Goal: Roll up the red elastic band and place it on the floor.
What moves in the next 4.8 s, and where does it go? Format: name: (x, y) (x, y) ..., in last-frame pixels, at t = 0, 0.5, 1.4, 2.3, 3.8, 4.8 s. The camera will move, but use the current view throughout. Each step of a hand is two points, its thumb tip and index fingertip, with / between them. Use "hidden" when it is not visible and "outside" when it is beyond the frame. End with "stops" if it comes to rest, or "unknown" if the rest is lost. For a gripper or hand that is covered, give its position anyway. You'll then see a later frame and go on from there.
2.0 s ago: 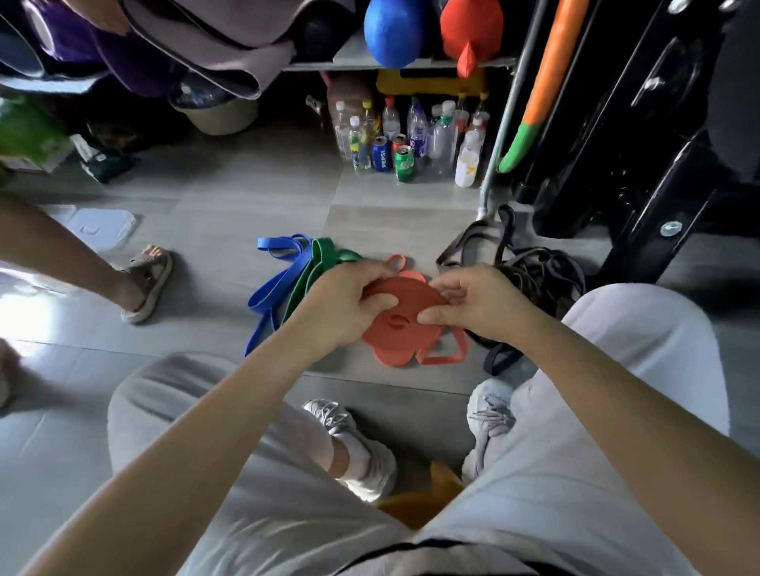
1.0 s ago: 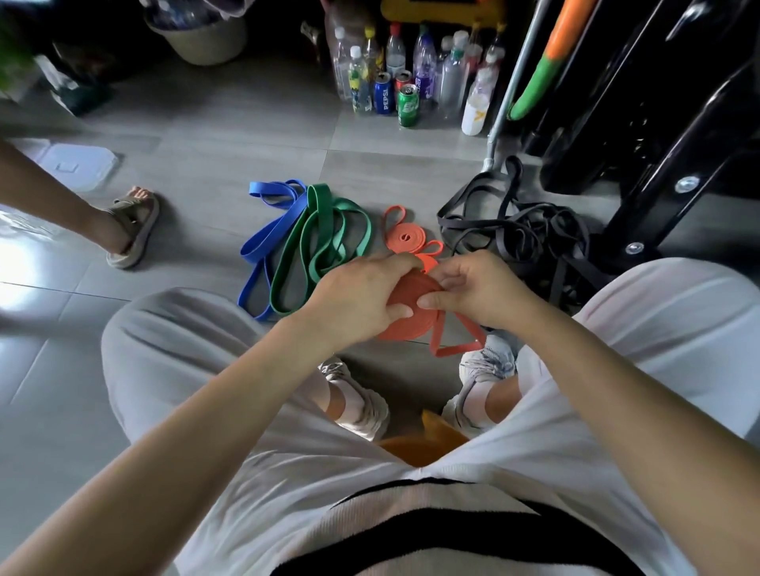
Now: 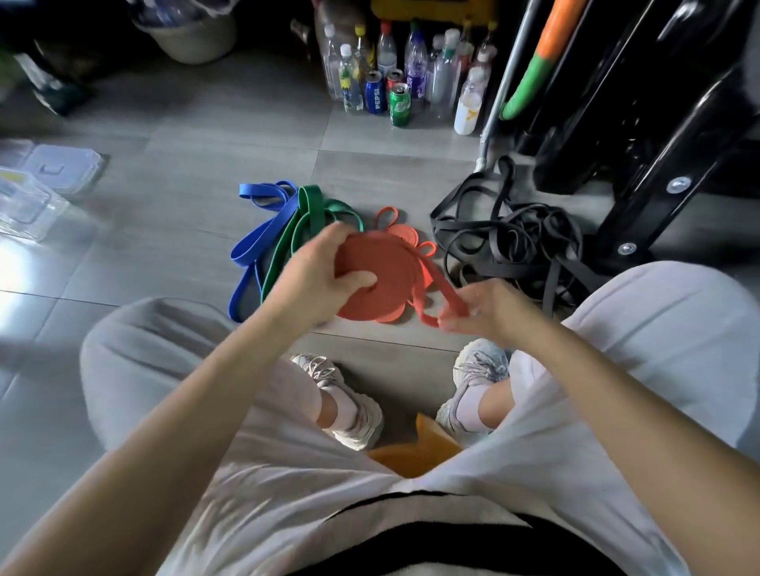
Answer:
red elastic band: (380, 277) (338, 258) (387, 221) (361, 169) (411, 94) (393, 221)
left hand: (370, 273)/(360, 235) (329, 252)/(318, 215) (379, 217)/(379, 173) (339, 116)/(350, 112) (418, 42)/(419, 39) (387, 198)/(391, 200)
right hand: (438, 324)/(441, 323) (463, 288)/(465, 286) (416, 221)/(414, 196) (404, 171)/(404, 144) (438, 74)/(440, 41) (412, 211)/(413, 207)

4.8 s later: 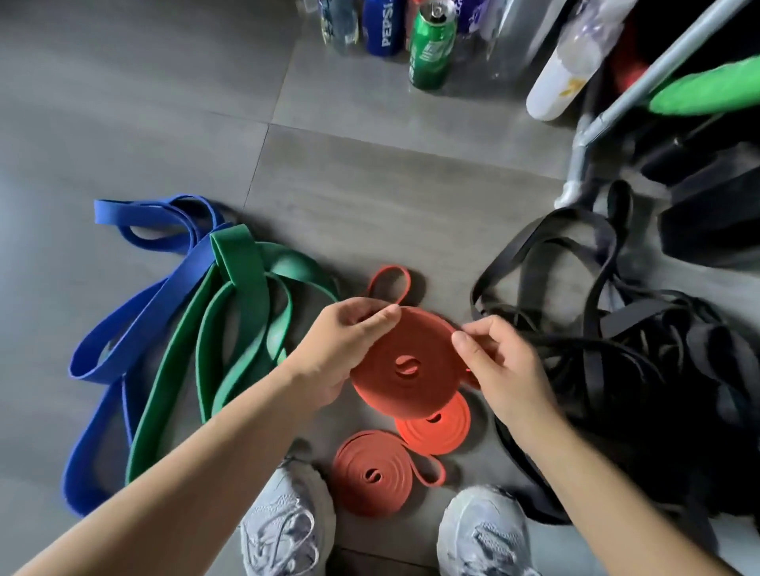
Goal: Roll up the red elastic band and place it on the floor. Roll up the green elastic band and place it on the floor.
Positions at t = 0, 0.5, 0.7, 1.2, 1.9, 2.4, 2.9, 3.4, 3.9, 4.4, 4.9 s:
red elastic band: (407, 363) (405, 369) (408, 369) (408, 379) (408, 281) (421, 251) (424, 267) (434, 264) stops
green elastic band: (235, 327) (235, 327) (235, 327) (235, 327) (235, 327) (235, 327) (235, 327) (235, 327) (246, 360) (238, 349) (44, 508)
left hand: (400, 307)/(407, 317) (390, 321)/(399, 330) (398, 340)/(396, 335) (386, 372)/(385, 346) (381, 276)/(378, 251) (403, 316)/(417, 294) (410, 316)/(408, 278) (288, 316)/(269, 284) (233, 415)/(214, 394) (161, 382)/(168, 369) outside
right hand: (452, 336)/(457, 339) (452, 344)/(444, 331) (445, 356)/(445, 342) (438, 371)/(443, 354) (411, 287)/(436, 264) (425, 248)/(456, 227) (431, 267)/(466, 236) (374, 307)/(386, 274) (317, 427)/(310, 367) (310, 374)/(301, 381) unknown

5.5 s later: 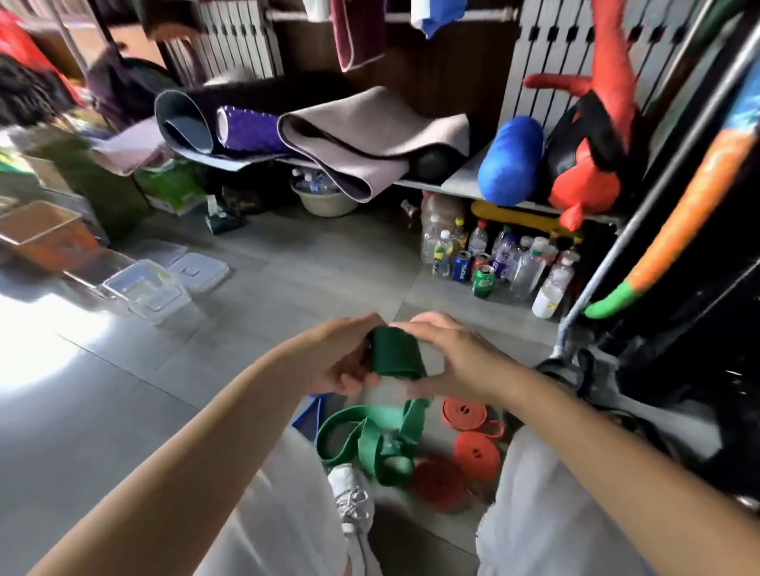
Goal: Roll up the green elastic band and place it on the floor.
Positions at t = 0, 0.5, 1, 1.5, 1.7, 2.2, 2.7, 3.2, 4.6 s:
green elastic band: (393, 360) (376, 401) (447, 452) (458, 493) (475, 498) (491, 450) (481, 492) (482, 486) (482, 476)
left hand: (384, 335)/(388, 349) (368, 408)/(383, 357) (427, 493)/(431, 413) (445, 522)/(451, 470) (462, 527)/(476, 472) (465, 481)/(474, 404) (478, 540)/(493, 454) (474, 507)/(481, 460) (489, 518)/(476, 449)
right hand: (399, 391)/(383, 324) (374, 427)/(378, 406) (438, 487)/(444, 418) (442, 517)/(448, 454) (455, 527)/(456, 431) (467, 490)/(470, 415) (462, 532)/(456, 467) (465, 532)/(474, 453) (462, 505)/(467, 452)

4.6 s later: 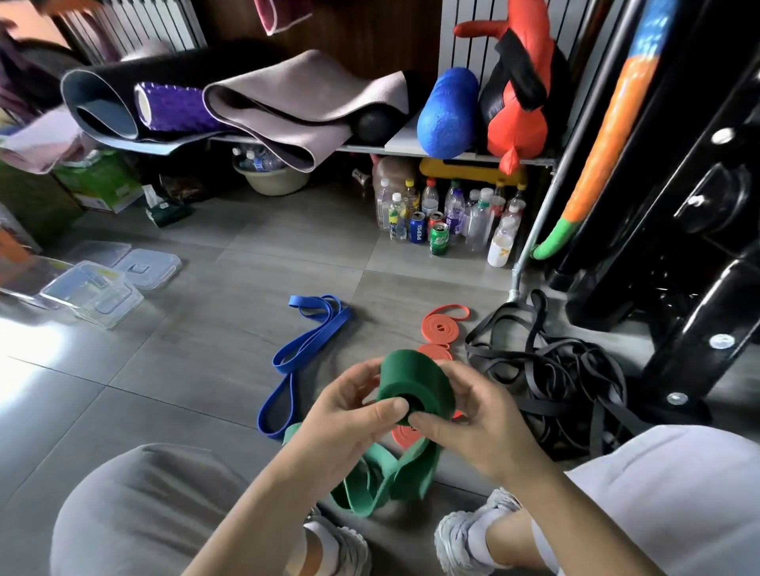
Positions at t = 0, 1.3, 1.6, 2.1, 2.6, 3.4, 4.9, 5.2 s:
green elastic band: (416, 388) (406, 371) (398, 346) (387, 324) (390, 345) (397, 251) (391, 265) (391, 296)
left hand: (419, 418)/(415, 370) (407, 406)/(408, 346) (399, 376)/(406, 322) (393, 353)/(395, 289) (398, 366)/(390, 300) (406, 292)/(403, 221) (398, 295)/(387, 244) (400, 320)/(384, 245)
right hand: (404, 420)/(408, 376) (400, 401)/(396, 362) (386, 386)/(390, 315) (384, 407)/(382, 326) (394, 382)/(395, 338) (419, 327)/(420, 255) (415, 326)/(410, 260) (401, 340)/(409, 290)

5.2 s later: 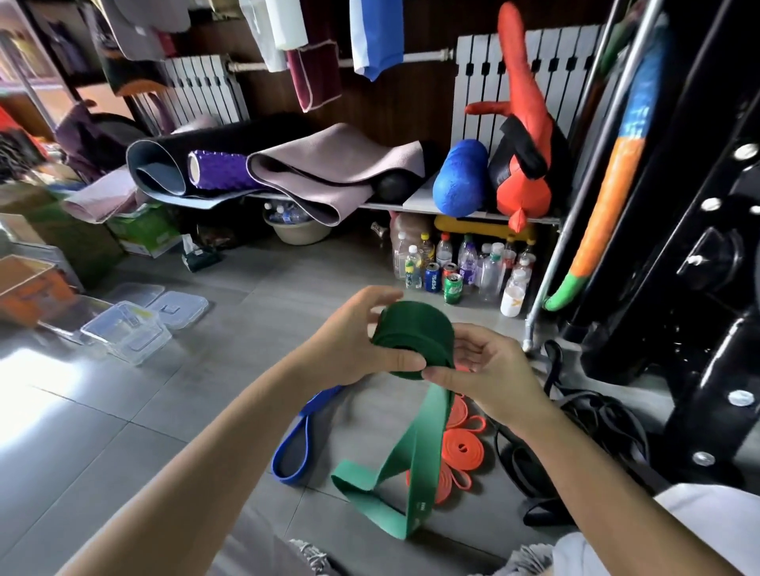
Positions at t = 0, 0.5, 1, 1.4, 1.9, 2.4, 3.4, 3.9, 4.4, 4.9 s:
green elastic band: (413, 340) (419, 373) (432, 282) (441, 350) (425, 323) (418, 374) (422, 383) (423, 365) (422, 414) (414, 356)
left hand: (421, 361)/(407, 295) (423, 401)/(421, 355) (449, 308)/(437, 265) (431, 375)/(432, 324) (432, 345)/(422, 298) (423, 402)/(435, 326) (425, 403)/(423, 358) (426, 384)/(414, 344) (427, 433)/(415, 386) (416, 381)/(398, 331)
right hand: (421, 379)/(429, 335) (427, 417)/(425, 359) (439, 328)/(448, 280) (432, 379)/(427, 335) (448, 382)/(446, 331) (428, 407)/(431, 365) (432, 428)/(430, 368) (449, 399)/(447, 347) (421, 440)/(422, 372) (455, 404)/(445, 355)

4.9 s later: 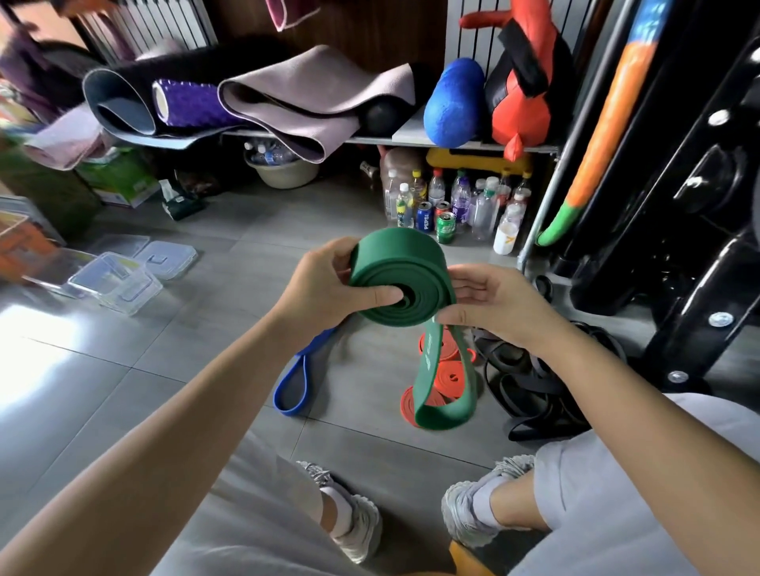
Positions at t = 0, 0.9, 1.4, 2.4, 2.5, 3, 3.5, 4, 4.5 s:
green elastic band: (401, 278) (409, 307) (405, 271) (394, 307) (394, 295) (392, 231) (414, 195) (418, 241) (414, 295)
left hand: (403, 300)/(384, 254) (413, 325)/(397, 282) (409, 285)/(386, 245) (393, 318)/(381, 285) (389, 304)/(377, 273) (378, 233)/(380, 221) (401, 188)/(407, 188) (410, 221)/(412, 236) (396, 315)/(397, 325)
right hand: (442, 323)/(433, 277) (420, 327)/(417, 274) (440, 310)/(436, 253) (439, 324)/(450, 284) (437, 324)/(450, 289) (425, 256)/(441, 220) (448, 206)/(442, 200) (422, 243)/(421, 242) (415, 300)/(415, 302)

